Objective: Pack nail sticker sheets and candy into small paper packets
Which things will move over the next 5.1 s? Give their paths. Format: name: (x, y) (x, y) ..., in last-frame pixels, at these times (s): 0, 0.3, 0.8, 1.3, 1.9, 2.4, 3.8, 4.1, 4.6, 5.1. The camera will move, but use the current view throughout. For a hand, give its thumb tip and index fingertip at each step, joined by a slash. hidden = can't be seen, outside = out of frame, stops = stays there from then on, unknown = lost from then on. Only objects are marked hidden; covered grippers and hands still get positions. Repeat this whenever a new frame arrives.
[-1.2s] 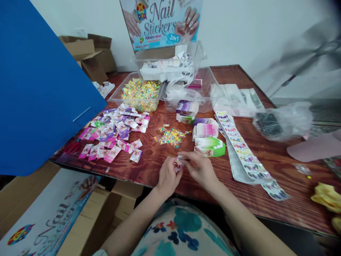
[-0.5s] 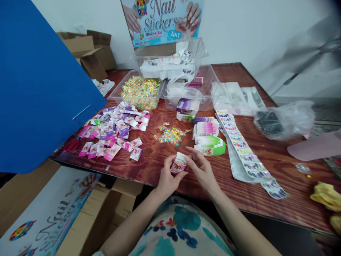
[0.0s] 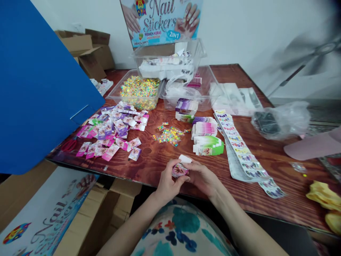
pink and white paper packet: (181, 169) (179, 170) (176, 170) (176, 171) (172, 170) (175, 166) (117, 158) (113, 162) stops
pink and white paper packet: (134, 154) (134, 154) (134, 154) (134, 154) (134, 154) (134, 154) (134, 143) (138, 145) (141, 158) (146, 155)
left hand: (187, 176)/(180, 162) (187, 175)/(178, 165) (168, 162)/(169, 159) (169, 164)/(170, 160) (165, 161)/(167, 156) (174, 153)/(171, 157) (119, 162)/(116, 151) (133, 156)/(127, 149) (141, 158)/(141, 152) (145, 152)/(150, 150)
right hand: (184, 165)/(182, 159) (184, 166)/(181, 158) (180, 165)/(175, 163) (179, 165)/(177, 162) (175, 173)/(170, 160) (170, 177)/(173, 150) (136, 147)/(132, 140) (140, 151)/(143, 146) (187, 140)/(186, 141) (238, 138)/(231, 129)

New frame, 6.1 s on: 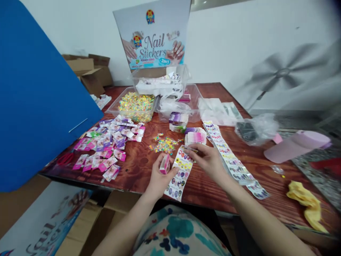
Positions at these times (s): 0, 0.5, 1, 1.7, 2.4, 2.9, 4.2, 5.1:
pink and white paper packet: (165, 164) (148, 163) (141, 161) (145, 165) (135, 167) (139, 168) (141, 170) (154, 172)
nail sticker sheet: (179, 174) (165, 171) (157, 176) (164, 171) (151, 173) (155, 172) (154, 169) (158, 168)
small clear bag of colorful candy: hidden hidden hidden hidden (169, 155) (167, 162) (156, 171) (159, 170)
left hand: (181, 167)/(172, 164) (164, 165)/(157, 163) (159, 167)/(153, 165) (161, 171)/(154, 168) (151, 171)/(143, 170) (154, 171)/(147, 170) (155, 170)/(149, 169) (157, 177)/(154, 171)
right hand: (185, 152)/(183, 151) (169, 162)/(165, 160) (168, 179)/(159, 165) (168, 169)/(162, 166) (168, 159)/(166, 158) (169, 160)/(170, 162) (154, 167)/(158, 164) (158, 164)/(153, 162)

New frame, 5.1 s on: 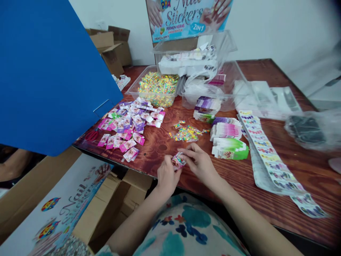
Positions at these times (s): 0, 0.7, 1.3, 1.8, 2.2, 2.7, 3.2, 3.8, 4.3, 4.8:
pink and white paper packet: (177, 163) (178, 162) (180, 159) (186, 159) (187, 162) (183, 163) (187, 166) (184, 167) (131, 152) (134, 153)
left hand: (177, 167)/(174, 161) (178, 166)/(175, 160) (181, 162)/(175, 156) (192, 163)/(181, 154) (194, 169)/(185, 157) (186, 162)/(179, 155) (189, 165)/(181, 157) (186, 161)/(180, 155) (131, 149)/(134, 144) (138, 156)/(132, 147)
right hand: (181, 155)/(176, 151) (182, 157)/(177, 157) (189, 161)/(178, 149) (191, 154)/(189, 145) (191, 158)/(188, 153) (187, 159)/(184, 158) (190, 159)/(187, 158) (189, 167)/(181, 158) (170, 162)/(166, 156) (141, 141)/(144, 137)

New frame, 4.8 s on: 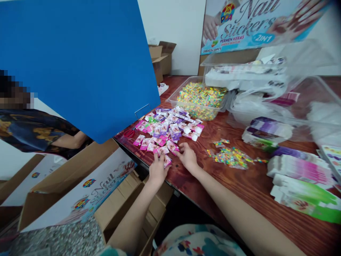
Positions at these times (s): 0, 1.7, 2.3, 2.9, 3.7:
pink and white paper packet: (173, 148) (199, 175) (225, 188) (242, 193) (218, 182)
nail sticker sheet: hidden outside outside (262, 215) (230, 207)
left hand: (169, 165)/(164, 154) (212, 184)/(204, 168) (245, 198)/(231, 193) (270, 208)/(249, 198) (239, 194)/(227, 187)
right hand: (175, 150)/(177, 147) outside outside (291, 193)/(270, 186) (244, 203)/(233, 191)

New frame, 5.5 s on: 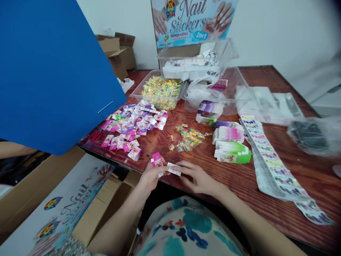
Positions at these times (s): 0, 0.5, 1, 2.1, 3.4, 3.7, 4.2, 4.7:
pink and white paper packet: hidden (149, 159) (157, 156) (168, 157) (170, 158) (169, 157) (168, 159) (167, 154)
nail sticker sheet: (174, 169) (161, 159) (169, 152) (172, 154) hidden hidden hidden hidden
small clear bag of colorful candy: (172, 147) (171, 146) (169, 155) (174, 156) (171, 156) (170, 159) hidden hidden
right hand: (181, 173)/(171, 166) (167, 146)/(170, 148) (169, 150)/(174, 153) (171, 155)/(167, 154) (174, 153)/(169, 148) (174, 154)/(166, 151) (173, 158)/(160, 154) (170, 157)/(162, 145)

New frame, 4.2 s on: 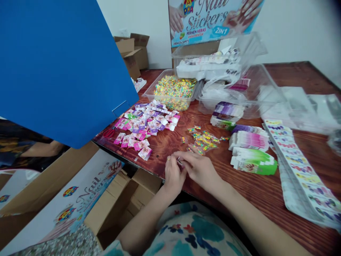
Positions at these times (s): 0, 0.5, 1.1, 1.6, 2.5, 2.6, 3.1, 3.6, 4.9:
pink and white paper packet: (180, 162) (178, 156) (181, 156) (184, 154) (186, 162) (184, 163) (185, 163) (182, 163) (156, 156)
left hand: (183, 164)/(180, 159) (180, 161)/(177, 156) (183, 161)/(179, 155) (190, 157)/(182, 150) (178, 156)/(181, 156) (177, 155)/(178, 155) (177, 157)/(177, 152) (174, 155)/(176, 150) (158, 161)/(158, 157)
right hand: (185, 161)/(171, 156) (183, 160)/(175, 148) (184, 163)/(177, 152) (193, 154)/(191, 145) (188, 158)/(185, 156) (188, 158)/(183, 156) (186, 158)/(184, 154) (184, 163)/(179, 156) (160, 135)/(160, 134)

